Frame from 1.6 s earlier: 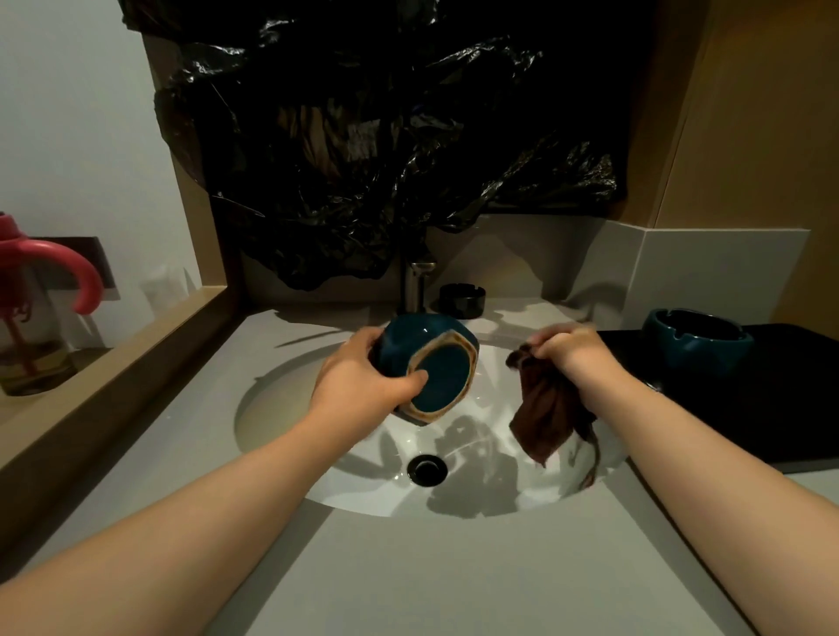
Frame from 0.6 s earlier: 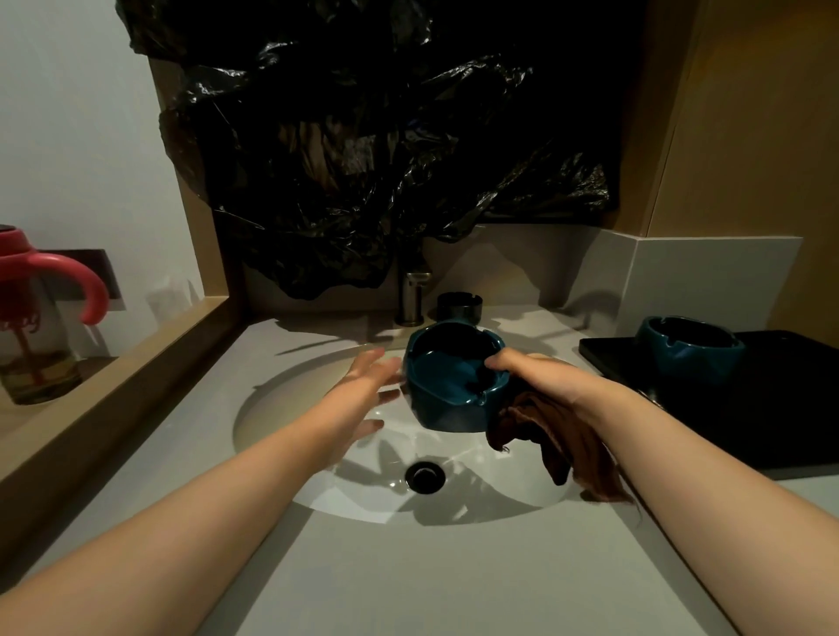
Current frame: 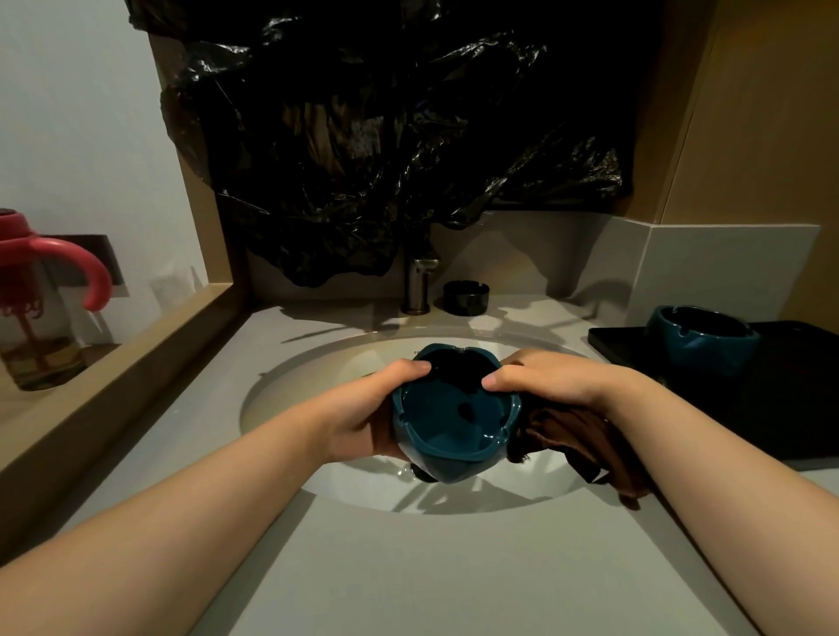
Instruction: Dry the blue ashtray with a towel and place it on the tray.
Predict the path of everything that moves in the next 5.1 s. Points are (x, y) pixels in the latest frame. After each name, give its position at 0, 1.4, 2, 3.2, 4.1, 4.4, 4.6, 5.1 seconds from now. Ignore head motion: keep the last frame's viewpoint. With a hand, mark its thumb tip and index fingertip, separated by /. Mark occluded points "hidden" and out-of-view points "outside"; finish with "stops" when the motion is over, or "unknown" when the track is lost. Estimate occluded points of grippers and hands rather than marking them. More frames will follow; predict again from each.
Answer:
blue ceramic ashtray: (454, 412) (418, 379) (420, 391) (434, 410) (418, 375) (416, 375) (414, 376) (424, 365)
brown towel: (577, 443) (475, 456) (471, 465) (464, 398) (445, 395) (445, 385) (441, 386) (449, 398)
left hand: (431, 369)/(450, 382) (420, 346)/(405, 360) (427, 355)/(409, 373) (424, 360)/(416, 380) (410, 339)/(402, 364) (426, 340)/(415, 358) (428, 341)/(420, 361) (420, 334)/(423, 356)
right hand: (469, 383)/(478, 402) (461, 425)/(413, 411) (460, 428)/(419, 424) (480, 394)/(444, 386) (441, 366)/(453, 364) (444, 351)/(442, 360) (434, 362)/(424, 352) (453, 374)/(443, 371)

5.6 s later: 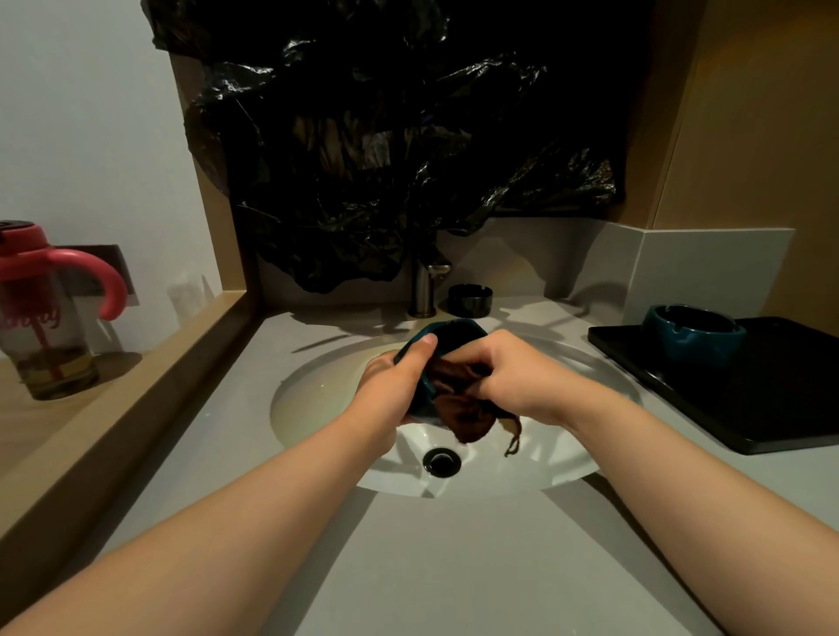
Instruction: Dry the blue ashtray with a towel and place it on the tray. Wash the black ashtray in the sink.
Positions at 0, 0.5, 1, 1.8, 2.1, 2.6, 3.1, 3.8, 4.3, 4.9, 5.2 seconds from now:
blue ceramic ashtray: (440, 361) (442, 390) (448, 392) (446, 367) (532, 363) (662, 368) (693, 344) (766, 336) (742, 334) (772, 333) (772, 333)
brown towel: (464, 400) (476, 412) (477, 400) (554, 353) (755, 408) outside outside outside outside outside hidden
left hand: (433, 335)/(434, 353) (439, 343)/(435, 366) (439, 345)/(428, 372) (438, 325)/(419, 350) (533, 323)/(516, 345) (699, 325)/(677, 344) (723, 289)/(735, 320) (660, 367)/(633, 349) (661, 368)/(635, 348) (584, 347)/(571, 315) (423, 363)/(408, 327)
right hand: (467, 387)/(423, 374) (464, 374)/(428, 355) (483, 392)/(477, 402) (591, 354)/(543, 327) (827, 394)/(736, 375) outside (815, 346)/(792, 344) (821, 329)/outside (797, 315)/(812, 335) (703, 297)/(726, 286) (519, 307)/(537, 293)

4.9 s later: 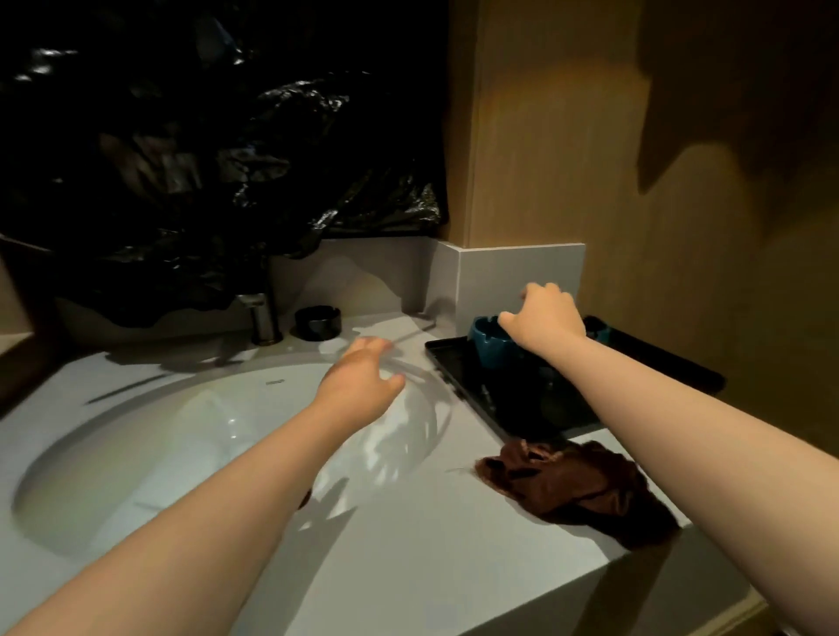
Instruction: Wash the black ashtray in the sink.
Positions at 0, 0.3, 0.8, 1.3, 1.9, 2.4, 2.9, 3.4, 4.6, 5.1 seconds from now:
black ashtray: (317, 323) (317, 323) (317, 323) (315, 324) (297, 348) (256, 379) (263, 347) (275, 349) stops
faucet lever handle: (252, 262) (252, 262) (252, 262) (252, 262) (252, 262) (252, 262) (271, 255) stops
left hand: (399, 366)/(392, 336) (243, 399)/(231, 360) (252, 386)/(251, 360) (260, 389)/(265, 365) (244, 361)/(258, 379) (236, 366)/(241, 377) (227, 325)/(241, 342) (246, 329)/(254, 338) stops
right hand: (503, 310)/(526, 299) (344, 330)/(370, 314) (297, 326)/(342, 302) (305, 323)/(341, 306) (283, 341)/(315, 343) (273, 336)/(297, 322) (288, 258)/(292, 246) (288, 249)/(292, 246) (270, 225)/(287, 238) (270, 215)/(288, 238)

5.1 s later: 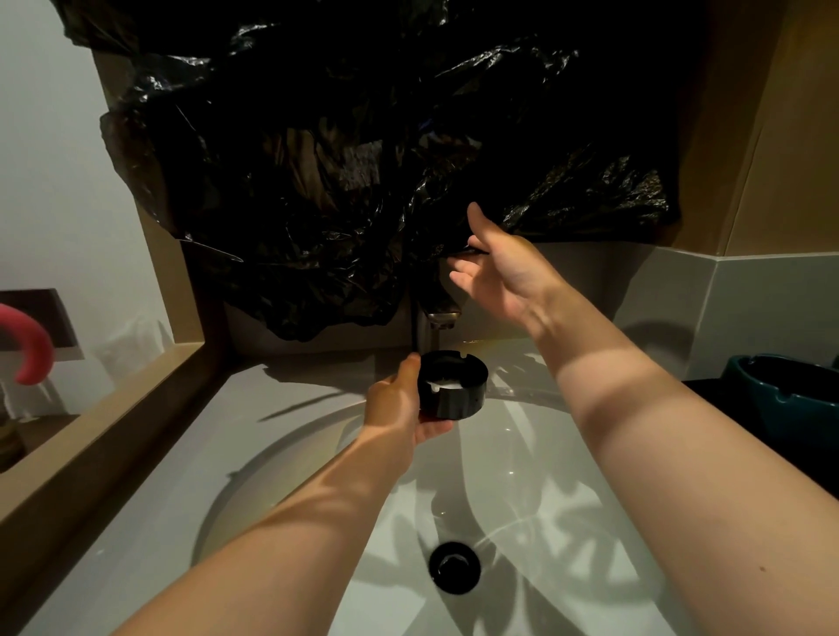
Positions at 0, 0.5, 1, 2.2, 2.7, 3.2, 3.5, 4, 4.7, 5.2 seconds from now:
black ashtray: (451, 384) (451, 382) (454, 404) (455, 398) (450, 411) (452, 434) (444, 418) (443, 425) (437, 422) (436, 416)
faucet lever handle: (451, 256) (449, 250) (450, 252) (434, 261) stops
left hand: (415, 351)/(426, 365) (415, 351)/(427, 366) (423, 367)/(429, 383) (445, 423)/(430, 376) (437, 426)/(423, 402) (447, 441)/(441, 417) (430, 407)/(425, 412) (425, 403)/(425, 406) (417, 396)/(420, 411) (417, 390)/(421, 416)
right hand: (462, 211)/(464, 242) (458, 203)/(459, 239) (479, 255)/(475, 244) (473, 399)/(463, 367) (481, 415)/(471, 408) (450, 419)/(444, 400) (466, 404)/(456, 415) (488, 375)/(466, 364) (453, 444)/(417, 421) (473, 436)/(441, 439)

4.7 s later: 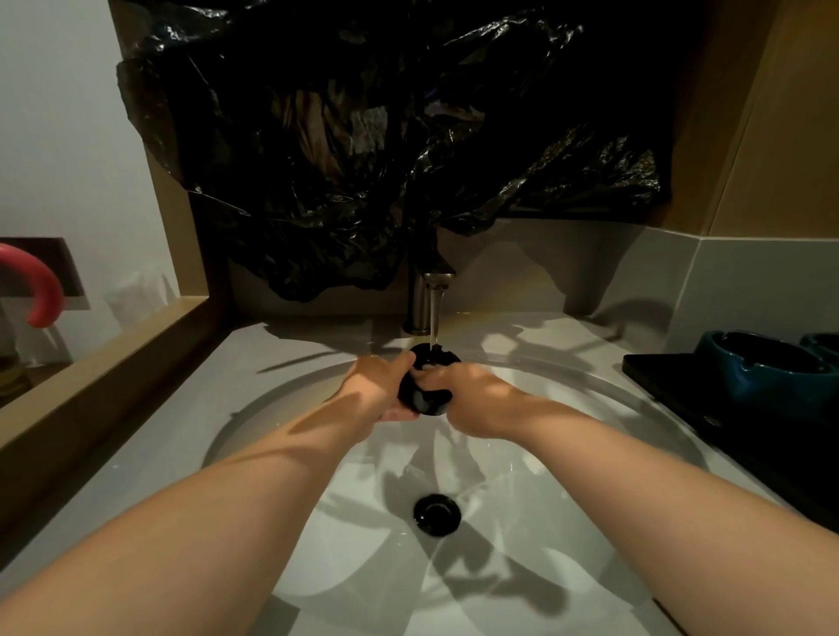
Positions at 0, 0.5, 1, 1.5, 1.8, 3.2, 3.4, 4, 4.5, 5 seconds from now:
left hand: (410, 354)/(412, 370) (411, 349)/(412, 373) (420, 353)/(421, 368) (415, 357)/(422, 369) (406, 356)/(406, 363) (425, 389)/(424, 366) (418, 384)/(419, 356) (406, 360)/(415, 367) (416, 362)/(418, 365) (420, 371)/(423, 362)
right hand: (441, 398)/(409, 377) (460, 391)/(430, 395) (442, 390)/(415, 367) (442, 395)/(415, 390) (492, 354)/(466, 361) (447, 370)/(428, 337) (456, 360)/(443, 351) (446, 369)/(452, 376) (469, 373)/(444, 343) (450, 355)/(459, 375)

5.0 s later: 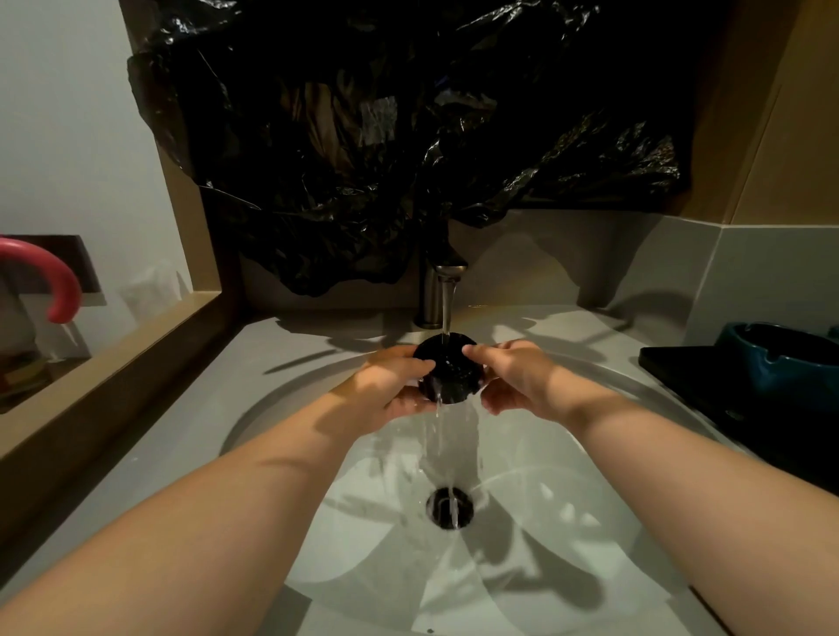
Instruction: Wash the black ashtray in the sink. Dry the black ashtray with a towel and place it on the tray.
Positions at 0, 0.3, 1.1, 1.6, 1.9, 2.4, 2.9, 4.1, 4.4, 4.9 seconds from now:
black ashtray: (448, 367) (438, 382) (442, 365) (443, 368) (453, 365) (454, 359) (461, 352) (645, 404) (751, 429) (696, 423)
left hand: (432, 365)/(435, 356) (407, 344)/(426, 365) (425, 372)/(425, 362) (428, 381)/(438, 352) (432, 361)/(437, 356) (442, 354)/(434, 354) (457, 367)/(443, 335) (626, 396)/(614, 410) (718, 427)/(700, 431) (671, 418)/(642, 421)
right hand: (462, 348)/(472, 369) (449, 379)/(451, 362) (483, 338)/(473, 350) (461, 351)/(455, 352) (468, 346)/(465, 360) (489, 250)/(470, 180) (507, 367)/(486, 291) (767, 374)/(745, 324) outside outside

